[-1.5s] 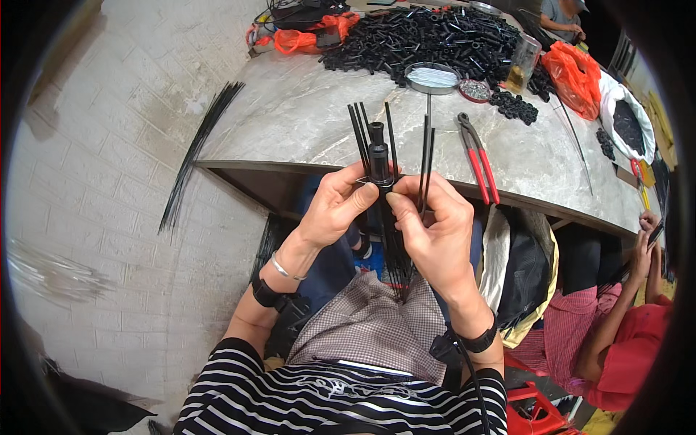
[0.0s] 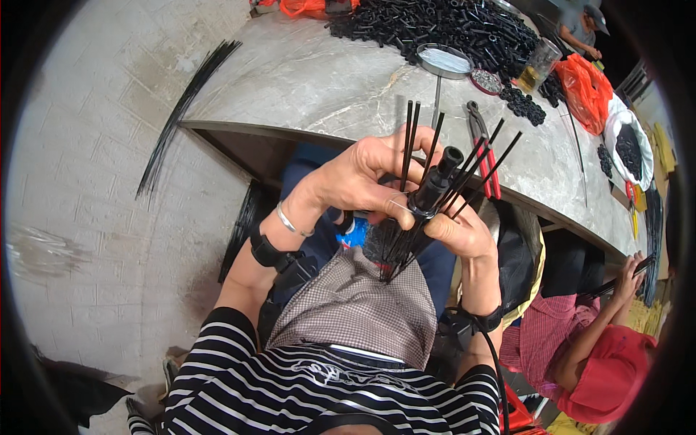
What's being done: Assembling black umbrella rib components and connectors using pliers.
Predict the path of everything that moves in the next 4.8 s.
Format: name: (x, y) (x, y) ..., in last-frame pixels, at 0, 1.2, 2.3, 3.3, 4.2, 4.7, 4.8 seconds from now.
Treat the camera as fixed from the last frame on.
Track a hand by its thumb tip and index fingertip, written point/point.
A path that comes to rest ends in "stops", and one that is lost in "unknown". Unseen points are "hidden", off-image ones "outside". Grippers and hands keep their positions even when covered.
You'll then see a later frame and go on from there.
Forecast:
black umbrella rib assembly with runner: (420, 211) (436, 185) (444, 192) (434, 184) (431, 189) stops
left hand: (403, 236)/(432, 196) (426, 165)/(439, 139) (434, 173)/(442, 140) (422, 171)/(435, 138) (421, 164)/(437, 139) (420, 163)/(438, 147) (422, 164)/(441, 146)
right hand: (430, 225)/(395, 199) (431, 177)/(445, 172) (446, 181)/(456, 181) (436, 181)/(443, 180) (437, 183)/(443, 178) (435, 181)/(447, 182) (436, 178)/(448, 183)

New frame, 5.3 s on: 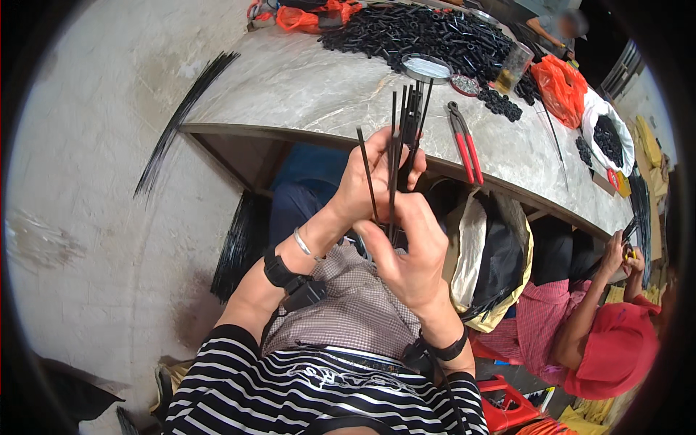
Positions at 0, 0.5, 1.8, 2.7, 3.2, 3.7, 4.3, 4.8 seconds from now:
black umbrella rib assembly with runner: (398, 176) (408, 182) (403, 184) (406, 192) (398, 191) (396, 168) (376, 156) (381, 189)
left hand: (404, 151)/(416, 135) (414, 162)/(429, 149) (400, 162)/(412, 148) (409, 171)/(417, 149) (397, 163)/(414, 148) (404, 165)/(413, 135) (382, 137)/(393, 125) (387, 173)/(404, 152)
right hand: (366, 227)/(385, 195) (419, 172)/(433, 154) (416, 179)/(421, 168) (423, 185)/(432, 176) (410, 178)/(421, 179) (406, 161)/(416, 159) (388, 170)/(394, 157) (397, 189)/(405, 175)

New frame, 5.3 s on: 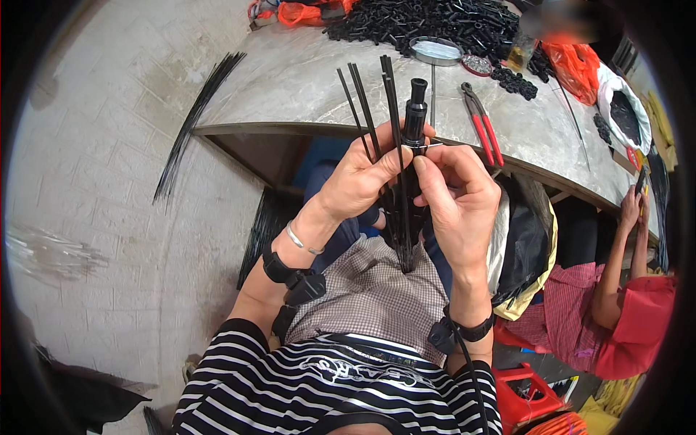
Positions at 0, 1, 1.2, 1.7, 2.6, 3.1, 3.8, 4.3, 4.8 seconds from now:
black umbrella rib assembly with runner: (407, 165) (398, 169) (394, 168) (392, 164) (399, 166) (406, 159) (405, 166) (393, 159) (391, 161)
left hand: (409, 147)/(427, 129) (398, 152)/(417, 133) (394, 149)/(415, 132) (389, 144)/(408, 126) (392, 143)/(415, 127) (392, 130)/(416, 116) (404, 139)/(418, 128) (394, 134)/(406, 121) (388, 132)/(403, 121)
right hand: (420, 164)/(424, 156) (416, 160)/(422, 154) (414, 164)/(420, 155) (407, 160)/(412, 150) (410, 155)/(423, 151) (413, 144)/(430, 138) (414, 157)/(419, 151) (409, 152)/(410, 146) (405, 150)/(408, 143)

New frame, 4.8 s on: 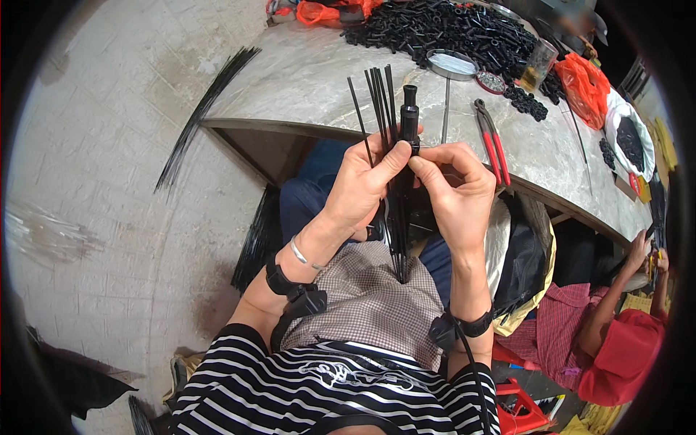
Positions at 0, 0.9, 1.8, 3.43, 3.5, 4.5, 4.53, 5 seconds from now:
black umbrella rib assembly with runner: (403, 172) (416, 178) (428, 183) (346, 135) (341, 121) (341, 112) (361, 108) (385, 84)
left hand: (404, 143)/(419, 133) (419, 151)/(432, 137) (428, 161)/(443, 147) (310, 51)/(319, 59) (302, 36)/(318, 42) outside outside outside
right hand: (418, 163)/(422, 155) (434, 171)/(432, 163) (446, 181)/(447, 173) (523, 231)/(521, 221) (518, 239)/(517, 231) (458, 249)/(453, 241) (457, 247)/(452, 239) (469, 180)/(462, 165)

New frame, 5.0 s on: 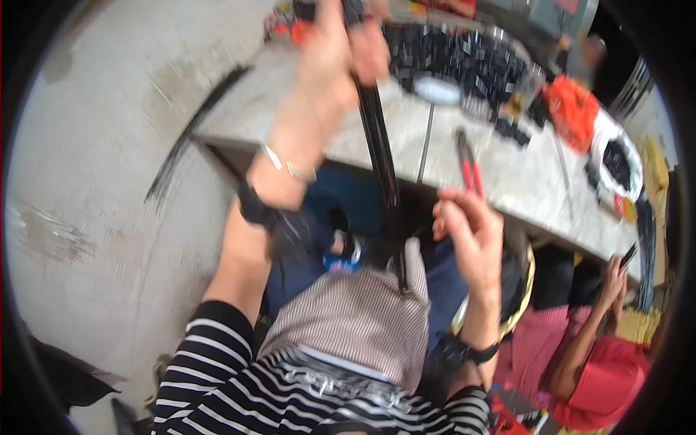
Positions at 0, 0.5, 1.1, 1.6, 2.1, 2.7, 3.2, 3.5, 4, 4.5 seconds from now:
black umbrella rib assembly with runner: (372, 114) (317, 192) (365, 83) (393, 156) (391, 166) (392, 161) (393, 166) (390, 160) (386, 158) (369, 141)
left hand: outside/(374, 30) (278, 30)/(310, 44) (324, 45)/(396, 73) (370, 145)/(416, 136) (374, 166)/(408, 145) (370, 158)/(414, 151) (372, 164)/(416, 152) (374, 144)/(416, 145) (371, 130)/(408, 162) (353, 118)/(392, 144)
right hand: (445, 208)/(440, 193) (394, 308)/(396, 302) (451, 230)/(450, 220) (412, 173)/(410, 165) (399, 180)/(400, 178) (404, 178)/(401, 177) (407, 177)/(403, 179) (407, 181)/(411, 173) (451, 169)/(461, 147) (481, 179)/(474, 180)

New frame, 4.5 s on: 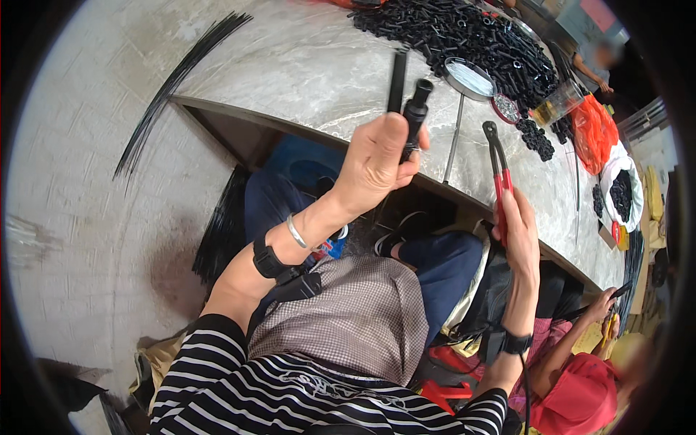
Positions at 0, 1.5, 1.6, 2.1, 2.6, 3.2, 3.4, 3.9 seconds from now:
black umbrella rib assembly with runner: (402, 144) (441, 191) (443, 194) (433, 196) (430, 207) (442, 209) (450, 197) (419, 184)
red-handled pliers: (501, 176) (466, 271) (468, 278) (456, 275) (461, 275) (461, 294) (471, 272) (452, 283)
left hand: (392, 114)/(426, 148) (440, 179)/(453, 203) (443, 184)/(456, 206) (427, 194)/(444, 210) (425, 209)/(440, 217) (444, 204)/(453, 220) (453, 196)/(459, 208) (413, 179)/(433, 208)
right hand: (506, 193)/(495, 190) (480, 296)/(462, 289) (477, 315)/(460, 312) (447, 307)/(456, 283) (460, 296)/(472, 277) (451, 334)/(452, 316) (468, 290)/(482, 266) (461, 328)/(443, 314)

